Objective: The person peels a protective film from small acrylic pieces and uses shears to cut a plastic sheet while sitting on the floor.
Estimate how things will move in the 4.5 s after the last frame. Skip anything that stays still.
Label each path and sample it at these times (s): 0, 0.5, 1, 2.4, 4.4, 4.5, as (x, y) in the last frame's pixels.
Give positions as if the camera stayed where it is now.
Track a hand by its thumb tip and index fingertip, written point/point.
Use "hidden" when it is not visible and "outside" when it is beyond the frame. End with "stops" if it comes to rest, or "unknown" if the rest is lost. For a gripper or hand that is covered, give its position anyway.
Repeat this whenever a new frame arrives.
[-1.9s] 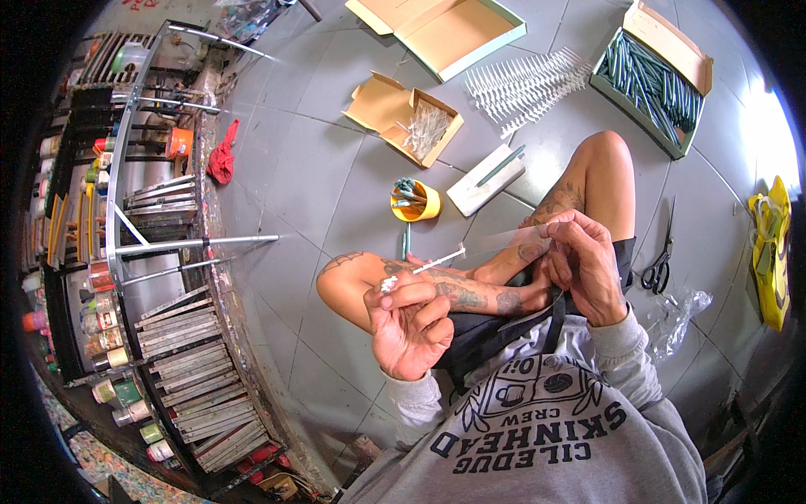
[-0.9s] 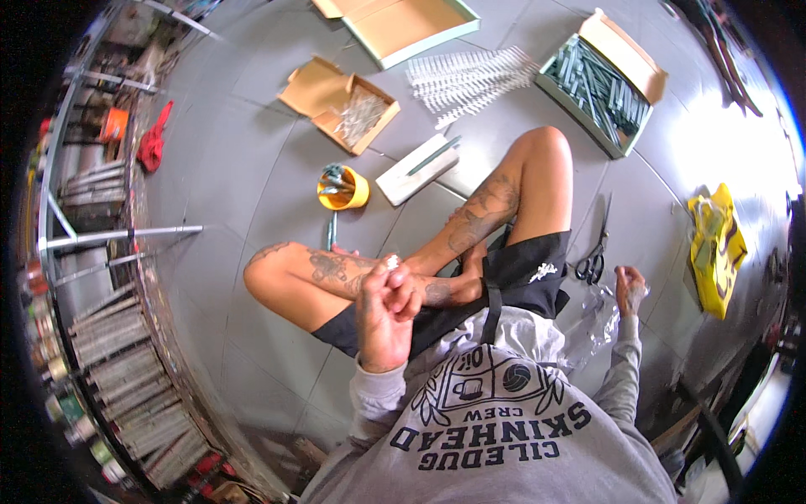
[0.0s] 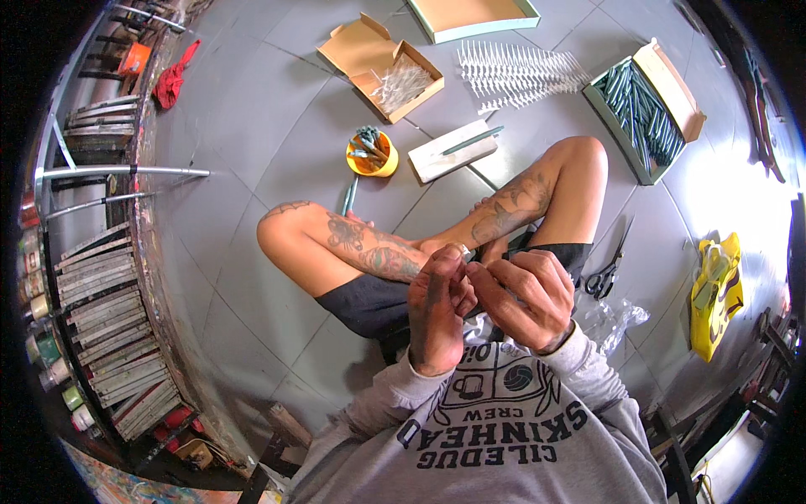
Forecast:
clear decal strip with white print: (465, 252) (471, 254) (475, 258) (661, 198) (479, 144) (479, 145)
left hand: (448, 251)/(460, 255) (455, 251)/(468, 259) (446, 263)/(470, 260) (575, 207)/(612, 203) (459, 161)/(455, 163) (459, 163)/(454, 165)
right hand: (495, 296)/(480, 273) (492, 290)/(484, 268) (490, 289)/(490, 269) (744, 204)/(721, 185) (506, 137)/(505, 139) (505, 138)/(504, 139)

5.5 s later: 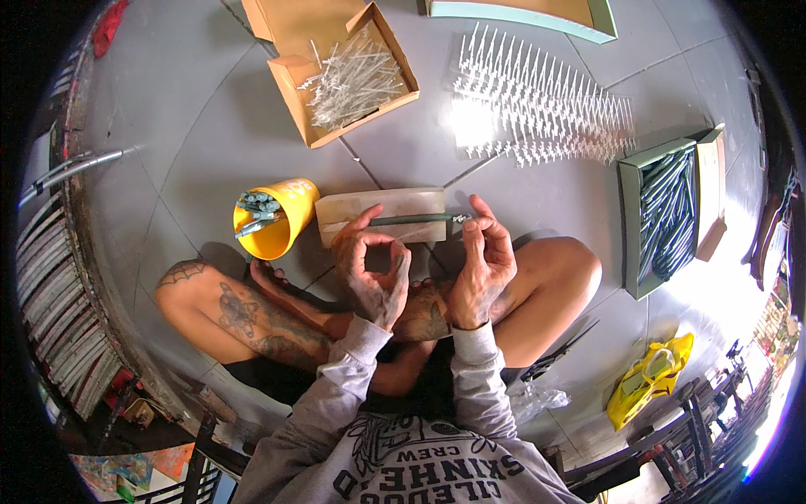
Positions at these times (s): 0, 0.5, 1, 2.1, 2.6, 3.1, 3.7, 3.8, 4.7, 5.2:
clear decal strip with white print: (431, 228) (429, 227) (429, 226) (425, 226) (420, 220) stops
left hand: (405, 245)/(391, 246) (400, 246)/(390, 245) (405, 246)/(390, 240) (395, 242)/(384, 242) (384, 230)/(374, 230) stops
right hand: (473, 223)/(474, 223) (470, 223)/(471, 221) (467, 224)/(469, 223) (465, 231)/(465, 231) (458, 229)/(456, 229) (462, 227)/(458, 227) (457, 223)/(455, 223) stops

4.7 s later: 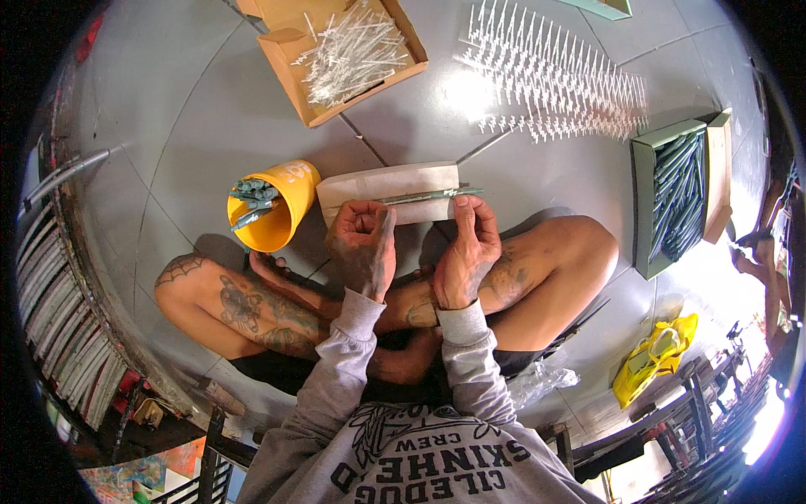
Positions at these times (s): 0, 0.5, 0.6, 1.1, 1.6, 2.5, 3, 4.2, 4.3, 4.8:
right hand: (466, 201)/(462, 201) (465, 201)/(463, 201) (466, 199)/(463, 201) (466, 200)/(465, 199) (465, 198)/(463, 200) (466, 197)/(463, 202) (456, 191)/(469, 191) (457, 186)/(465, 190) stops

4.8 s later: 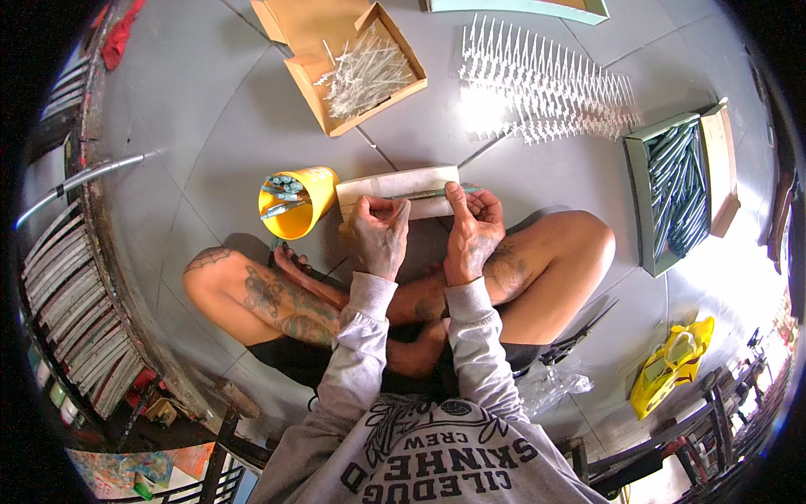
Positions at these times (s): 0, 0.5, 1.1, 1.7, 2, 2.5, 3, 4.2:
dark green pen: (436, 193) (428, 188) (432, 183) (425, 184) (426, 183) (429, 185) (429, 184) (482, 363)
left hand: (404, 205)/(386, 206) (396, 192)/(379, 203) (415, 188)/(384, 203) (388, 187)/(366, 198) (395, 188)/(370, 196) (390, 186)/(370, 194) (391, 187)/(369, 195) (419, 406)/(434, 367)
right hand: (457, 186)/(469, 191) (451, 180)/(463, 184) (446, 175)/(465, 179) (447, 173)/(463, 178) (446, 175)/(463, 178) (428, 182)/(464, 178) (452, 187)/(459, 179) (445, 386)/(449, 348)

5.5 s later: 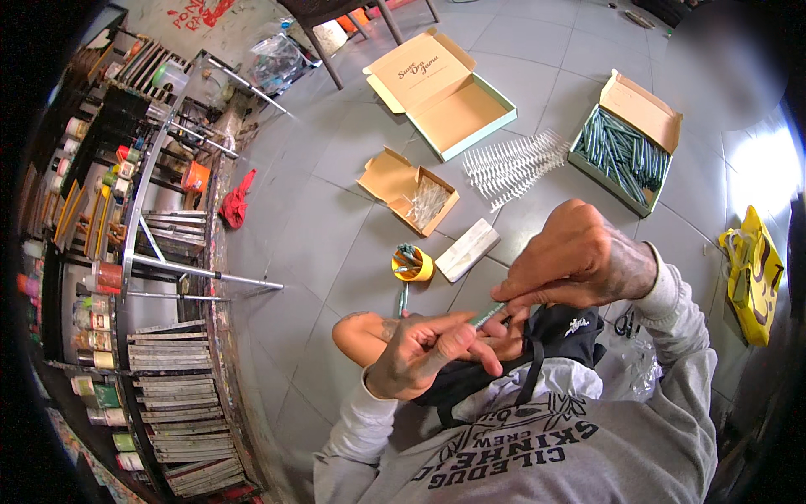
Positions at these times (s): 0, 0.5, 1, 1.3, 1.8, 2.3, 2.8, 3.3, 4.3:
dark green pen: (489, 315) (472, 311) (456, 293) (440, 267) (412, 258) (465, 293) (369, 307) (394, 298) (394, 298)
left hand: (469, 331)/(499, 328) (459, 322)/(448, 266) (420, 331)/(401, 305) (377, 300)/(361, 272) (417, 286)/(432, 270) (436, 287)/(463, 288) (357, 285)/(358, 295) (365, 275)/(367, 293) (520, 353)/(515, 353)
right hand: (527, 306)/(509, 293) (522, 296)/(512, 278) (482, 300)/(475, 291) (475, 293)/(468, 277) (454, 300)/(447, 279) (489, 312)/(485, 295) (519, 292)/(506, 303) (514, 290)/(501, 303) (615, 230)/(626, 217)

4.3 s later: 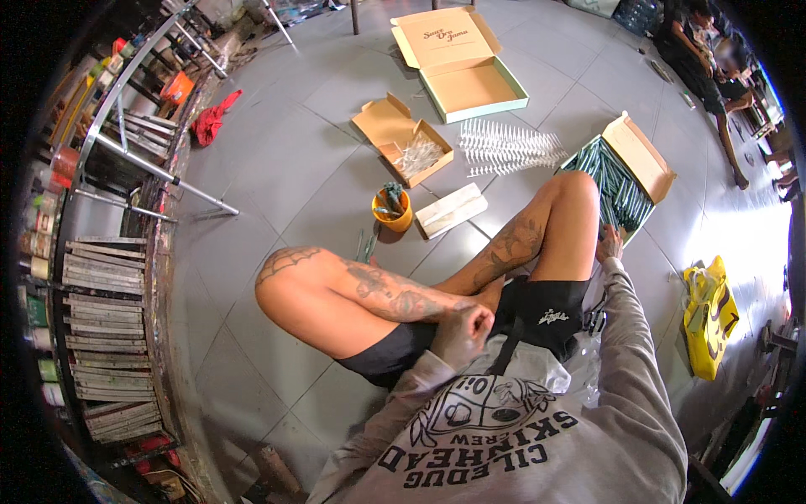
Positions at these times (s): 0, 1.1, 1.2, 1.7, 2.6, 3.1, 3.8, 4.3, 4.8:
white rectangular block: (451, 210) (451, 210) (451, 210) (455, 208) (438, 238) (468, 236) stops
black shears: (606, 295) (606, 295) (606, 295) (606, 295) (606, 295) (617, 308) (503, 202) (514, 178) (524, 181)
left hand: (496, 322)/(488, 322) (484, 345)/(475, 345) (485, 350)/(478, 346) (462, 221)/(448, 193) (453, 253)/(423, 222) (466, 256)/(459, 218) (463, 258)/(448, 215) stops
right hand: (592, 235)/(605, 226) (599, 258)/(594, 274) (610, 234)/(612, 238) (598, 201)/(604, 203) (566, 231)/(577, 217) (620, 294)/(626, 296) (484, 223)/(487, 217) (508, 206)/(509, 204) (509, 205)/(506, 203)

